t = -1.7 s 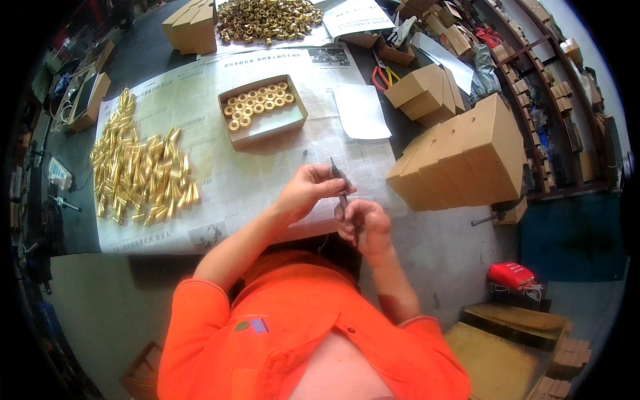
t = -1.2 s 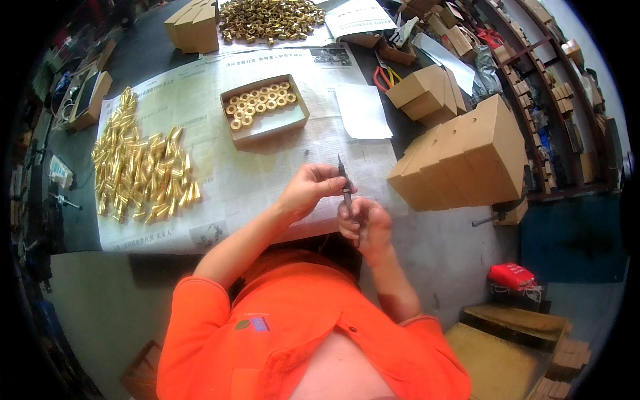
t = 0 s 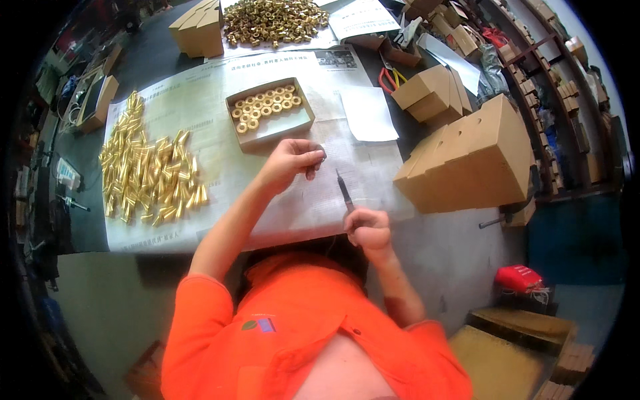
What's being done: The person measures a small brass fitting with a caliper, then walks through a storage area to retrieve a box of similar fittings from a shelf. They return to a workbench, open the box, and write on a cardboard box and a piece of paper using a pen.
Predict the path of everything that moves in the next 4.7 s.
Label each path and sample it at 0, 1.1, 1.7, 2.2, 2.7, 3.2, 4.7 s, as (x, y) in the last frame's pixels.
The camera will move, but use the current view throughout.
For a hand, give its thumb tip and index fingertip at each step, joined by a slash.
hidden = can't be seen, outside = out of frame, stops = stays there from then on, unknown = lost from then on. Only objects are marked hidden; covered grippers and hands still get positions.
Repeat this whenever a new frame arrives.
left hand: (322, 154)/(323, 158) (334, 172)/(333, 174) (338, 177)/(338, 176) (339, 178)/(344, 176) (340, 175)/(345, 175) stops

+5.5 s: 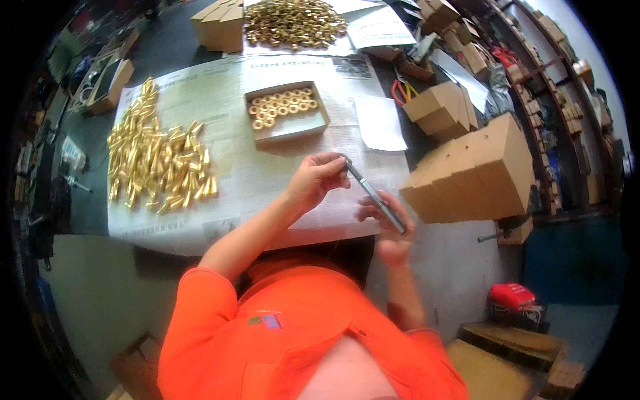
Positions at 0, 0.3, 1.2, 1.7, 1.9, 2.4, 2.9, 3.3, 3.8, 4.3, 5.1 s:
grey and black pen: (375, 196) (390, 203) (398, 207) (393, 202) (399, 200) (385, 133) (378, 163) (403, 139) (391, 143) (397, 145) (401, 159)
small white sheet of paper: (380, 124) (380, 124) (380, 124) (380, 124) (380, 124) (373, 119) (361, 142) stops
left hand: (341, 160)/(348, 163) (353, 177)/(362, 177) (357, 194)/(356, 199) (351, 199)/(355, 189) (391, 224)/(405, 210) (303, 201)/(306, 185) (354, 154)/(355, 143) (356, 166)/(359, 154) (355, 165)/(359, 155) (354, 161)/(357, 154) (352, 160)/(356, 155)
right hand: (382, 237)/(381, 193) (389, 209)/(383, 205) (391, 210)/(386, 210) (386, 203)/(385, 202) (391, 203)/(375, 190) (376, 141)/(385, 125) (370, 167)/(376, 149) (390, 135)/(380, 133) (371, 138)/(369, 138) (380, 140)/(375, 142) (385, 154)/(380, 153)

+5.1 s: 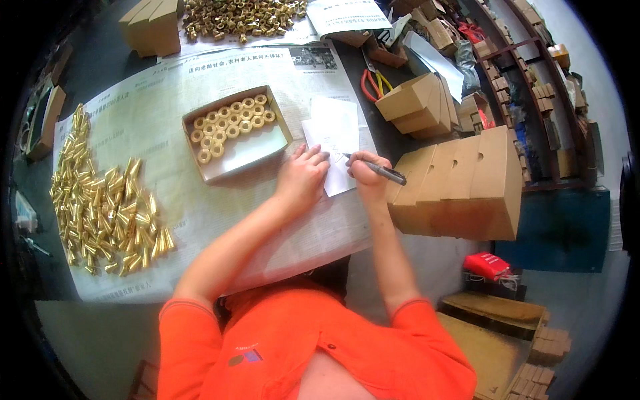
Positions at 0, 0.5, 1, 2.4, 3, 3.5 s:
grey and black pen: (377, 168) (382, 176) (370, 136) (365, 137) (346, 144) (479, 294)
left hand: (320, 174)/(325, 167) (323, 172)/(326, 163) (323, 171)/(326, 160) (321, 168)/(324, 158) (314, 165)/(318, 155) (446, 162)/(449, 149)
right hand: (357, 164)/(352, 162) (362, 172)/(357, 170) (351, 137)/(346, 136) (348, 139)/(343, 140) (338, 146)/(340, 147) (481, 286)/(475, 262)

